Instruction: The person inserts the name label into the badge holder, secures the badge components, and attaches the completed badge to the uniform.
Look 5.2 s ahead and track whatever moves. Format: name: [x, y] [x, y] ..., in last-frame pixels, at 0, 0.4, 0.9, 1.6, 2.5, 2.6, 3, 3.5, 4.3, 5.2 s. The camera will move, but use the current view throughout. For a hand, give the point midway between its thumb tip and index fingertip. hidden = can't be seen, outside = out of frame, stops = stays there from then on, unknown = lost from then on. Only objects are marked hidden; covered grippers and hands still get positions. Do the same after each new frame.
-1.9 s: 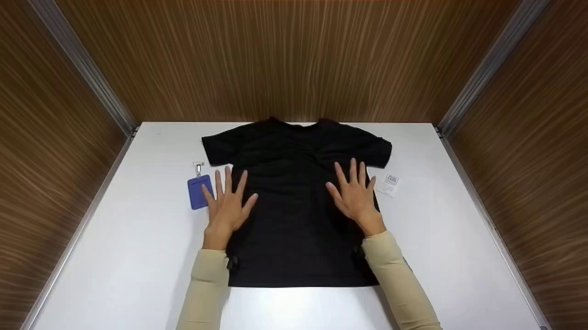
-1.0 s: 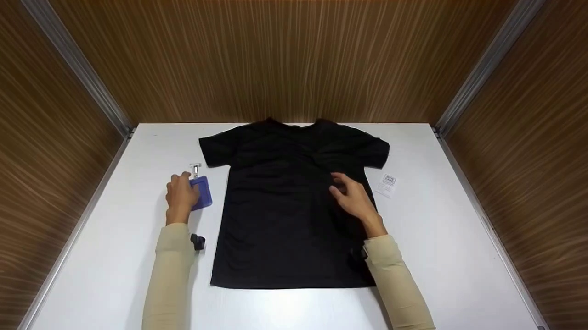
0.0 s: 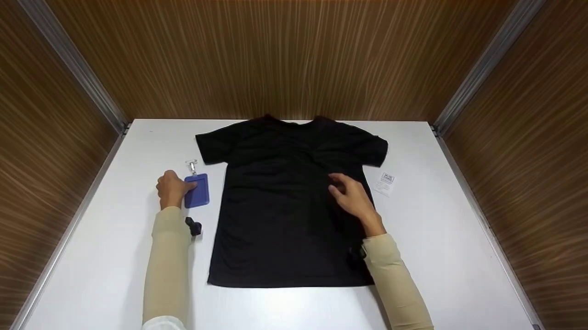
blue badge holder: [197, 190] [197, 190] [198, 190] [194, 188] [223, 177] [229, 177] [249, 175] [268, 182] [280, 189] [284, 186]
metal badge clip with clear strap: [192, 166] [193, 166] [197, 165] [202, 166] [246, 158] [252, 157] [275, 161] [293, 174] [306, 186] [315, 189]
left hand: [194, 181] [191, 180] [195, 181] [194, 176] [228, 165] [234, 166] [255, 168] [272, 177] [286, 185] [292, 183]

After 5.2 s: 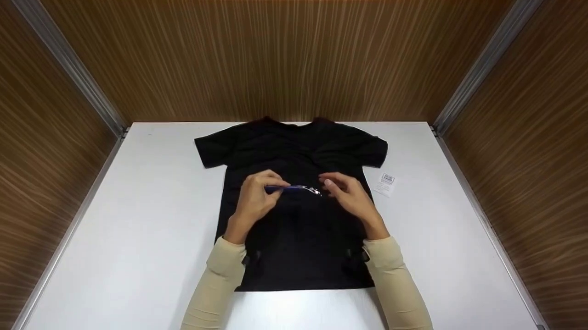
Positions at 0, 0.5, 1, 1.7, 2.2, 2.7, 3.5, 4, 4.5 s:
blue badge holder: [282, 188] [289, 186] [290, 185] [292, 184] [293, 184] [294, 184] [294, 187] stops
left hand: [290, 185] [295, 186] [296, 186] [294, 187] [295, 188] [295, 187] [307, 188] stops
right hand: [327, 177] [319, 184] [319, 191] [318, 191] [317, 193] [317, 194] stops

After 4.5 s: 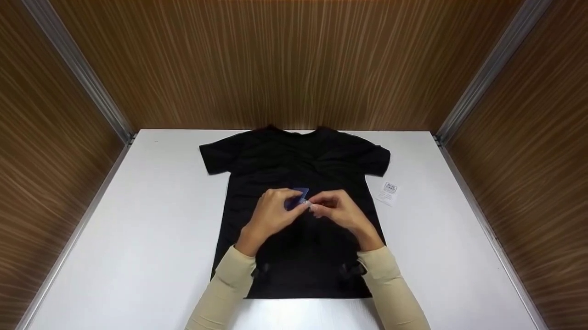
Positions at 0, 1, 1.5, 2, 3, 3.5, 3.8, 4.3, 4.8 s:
blue badge holder: [296, 197] [298, 201] [301, 199] [300, 192] [304, 192] [300, 208] [301, 205] stops
left hand: [311, 196] [310, 196] [311, 199] [311, 191] [310, 193] [301, 188] stops

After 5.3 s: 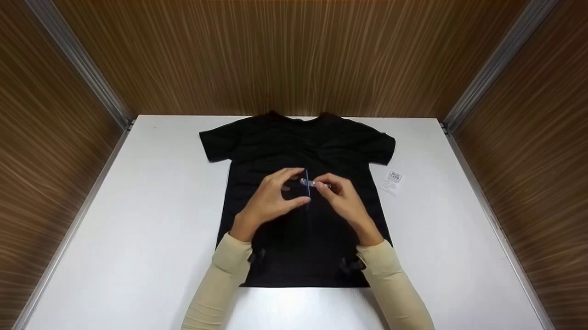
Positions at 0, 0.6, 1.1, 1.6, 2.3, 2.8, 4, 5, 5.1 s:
metal badge clip with clear strap: [314, 183] [315, 185] [319, 181] [325, 178] [333, 177] [334, 179] [335, 182] stops
left hand: [312, 181] [313, 189] [311, 185] [308, 181] [304, 181] [303, 184] [302, 186] stops
right hand: [318, 182] [319, 182] [325, 179] [330, 176] [335, 175] [335, 178] stops

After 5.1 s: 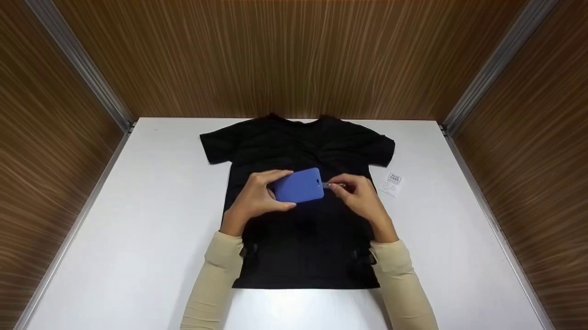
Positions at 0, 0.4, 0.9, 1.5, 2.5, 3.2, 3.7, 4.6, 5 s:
metal badge clip with clear strap: [333, 185] [332, 185] [328, 182] hidden hidden hidden [320, 188] stops
right hand: [334, 183] [332, 185] [328, 179] [315, 179] [318, 182] [325, 183] [324, 182] [331, 182] [333, 181]

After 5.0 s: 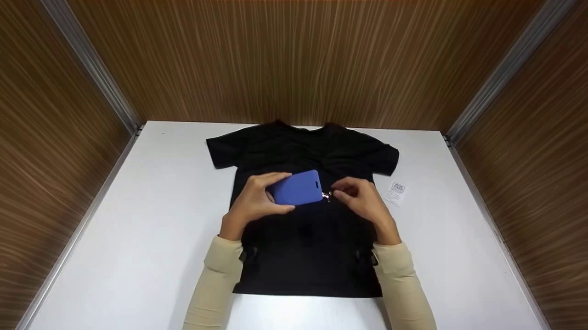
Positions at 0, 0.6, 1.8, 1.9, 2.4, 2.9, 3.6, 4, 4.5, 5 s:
blue badge holder: [297, 189] [301, 193] [308, 199] stops
left hand: [297, 189] [302, 192] [310, 199] [310, 199] [307, 193] stops
right hand: [339, 189] [340, 183] [324, 188] [324, 189] [325, 192] stops

